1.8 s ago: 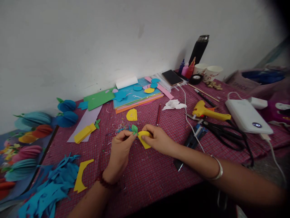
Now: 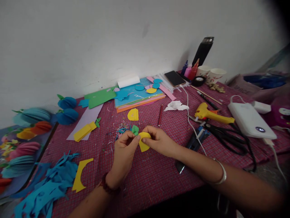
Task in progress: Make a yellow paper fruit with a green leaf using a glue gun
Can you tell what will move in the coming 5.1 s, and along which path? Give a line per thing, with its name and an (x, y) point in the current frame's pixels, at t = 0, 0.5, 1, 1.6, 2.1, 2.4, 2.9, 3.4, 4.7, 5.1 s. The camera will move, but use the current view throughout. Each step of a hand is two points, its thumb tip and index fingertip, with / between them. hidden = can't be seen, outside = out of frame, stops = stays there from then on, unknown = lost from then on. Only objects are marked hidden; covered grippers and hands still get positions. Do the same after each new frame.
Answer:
yellow paper fruit piece: (144, 142) (144, 138) (148, 149) (150, 142) (146, 135) (147, 134) (145, 143) (146, 143) (149, 131) (157, 119)
green paper leaf: (135, 130) (134, 126) (141, 130) (144, 125) (142, 119) (140, 121) (134, 131) (134, 131) (143, 116) (154, 105)
left hand: (140, 136)/(136, 139) (141, 134)/(138, 142) (145, 139)/(141, 148) (148, 145)/(145, 148) (137, 135)/(136, 134) (121, 127)/(123, 138) (136, 135)/(136, 137) (135, 133)/(134, 139) (145, 140)/(143, 147) (133, 116)/(132, 113)
right hand: (141, 140)/(145, 139) (142, 137)/(146, 135) (142, 137)/(146, 137) (146, 130)/(150, 133) (146, 130)/(148, 132) (147, 130)/(150, 132) (145, 140)/(147, 142) (145, 139)/(148, 141) (149, 127)/(152, 129) (158, 115)/(160, 117)

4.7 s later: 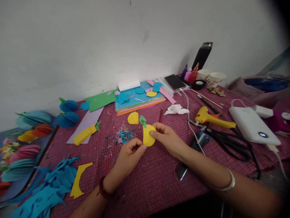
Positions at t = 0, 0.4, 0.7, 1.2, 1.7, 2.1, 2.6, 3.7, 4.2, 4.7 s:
yellow paper fruit piece: (149, 136) (158, 123) (158, 122) (149, 113) (149, 115) (148, 112) (145, 113) (149, 108) (148, 113) (144, 117)
green paper leaf: (143, 121) (153, 110) (154, 111) (146, 109) (146, 112) (146, 109) (149, 109) (155, 104) (152, 105) (152, 107)
left hand: (145, 145)/(143, 152) (133, 120)/(133, 117) (135, 124)/(136, 118) (130, 116)/(133, 114) (137, 124)/(136, 113) (135, 119)/(137, 113) (145, 124)/(145, 126) (140, 116)/(138, 111) (145, 116)/(143, 119) (145, 115)/(144, 117)
right hand: (149, 132)/(152, 133) (158, 120)/(160, 121) (157, 119)/(159, 120) (150, 114)/(149, 112) (154, 119)/(149, 116) (151, 117)/(150, 113) (148, 119)/(150, 116) (151, 112)/(152, 111) (148, 115)/(150, 112) (149, 114)/(149, 113)

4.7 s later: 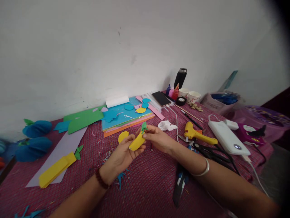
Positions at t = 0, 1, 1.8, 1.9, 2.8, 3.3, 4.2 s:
yellow paper fruit piece: (137, 142) (143, 143) (149, 146) (149, 146) (145, 142) (143, 147) (143, 147)
green paper leaf: (144, 127) (145, 129) (152, 135) (152, 135) (146, 135) stops
yellow rounded paper cutout: hidden hidden hidden hidden (125, 138) (140, 142) (140, 151)
left hand: (138, 138)/(137, 139) (139, 138)/(137, 141) (126, 138)/(126, 128) (128, 147)/(130, 129) (124, 141)/(124, 142) (137, 147)/(142, 148) (140, 150)/(140, 150)
right hand: (142, 137)/(142, 135) (140, 144)/(141, 143) (151, 154)/(148, 152) (152, 152)/(150, 152) (149, 153)/(151, 154) (180, 168)/(175, 170) (202, 141)/(195, 130)

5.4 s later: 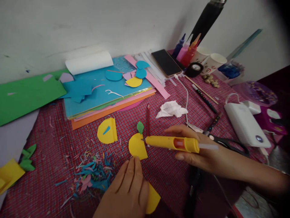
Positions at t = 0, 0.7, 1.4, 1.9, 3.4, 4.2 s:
yellow rounded paper cutout: (153, 199) (155, 198) (155, 201) (155, 204) (154, 206) (152, 203)
yellow glue gun: (174, 144) (173, 143) (172, 142) (176, 147) (164, 149) (195, 148)
right hand: (173, 155)/(164, 136) (171, 154)/(162, 136) (170, 152)/(163, 138) (173, 159)/(166, 144) (163, 162)/(155, 146) (189, 161)/(178, 140)

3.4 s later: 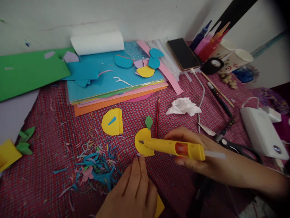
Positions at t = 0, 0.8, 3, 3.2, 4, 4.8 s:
yellow rounded paper cutout: (159, 206) (157, 203) (145, 145) (146, 146) (146, 144) (147, 143)
yellow glue gun: (176, 148) (214, 151) hidden hidden (198, 122) (192, 119)
left hand: (150, 190)/(147, 178) (148, 191)/(147, 177) (133, 154)/(145, 157) (134, 152)/(143, 157) (137, 152)/(144, 158) (138, 151)/(145, 157)
right hand: (173, 162)/(165, 144) (204, 164)/(193, 141) unknown

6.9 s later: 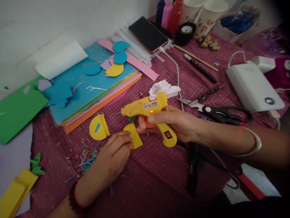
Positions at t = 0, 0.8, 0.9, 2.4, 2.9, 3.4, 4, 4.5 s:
yellow glue gun: (150, 110) (144, 117) (143, 118) (225, 75) (168, 128) (163, 128) (162, 127) (159, 128)
left hand: (130, 147)/(134, 149) (131, 153)/(139, 148) (135, 159)/(143, 149) (153, 170)/(136, 148) (150, 169)/(144, 153) (141, 166)/(137, 149) (146, 168)/(138, 148) (146, 169)/(139, 154)
right hand: (146, 121)/(146, 125) (144, 130)/(140, 128) (143, 132)/(140, 131) (200, 104)/(174, 102) (158, 143)/(170, 136) (154, 143)/(168, 138) (153, 140)/(167, 134) (151, 143)/(163, 136)

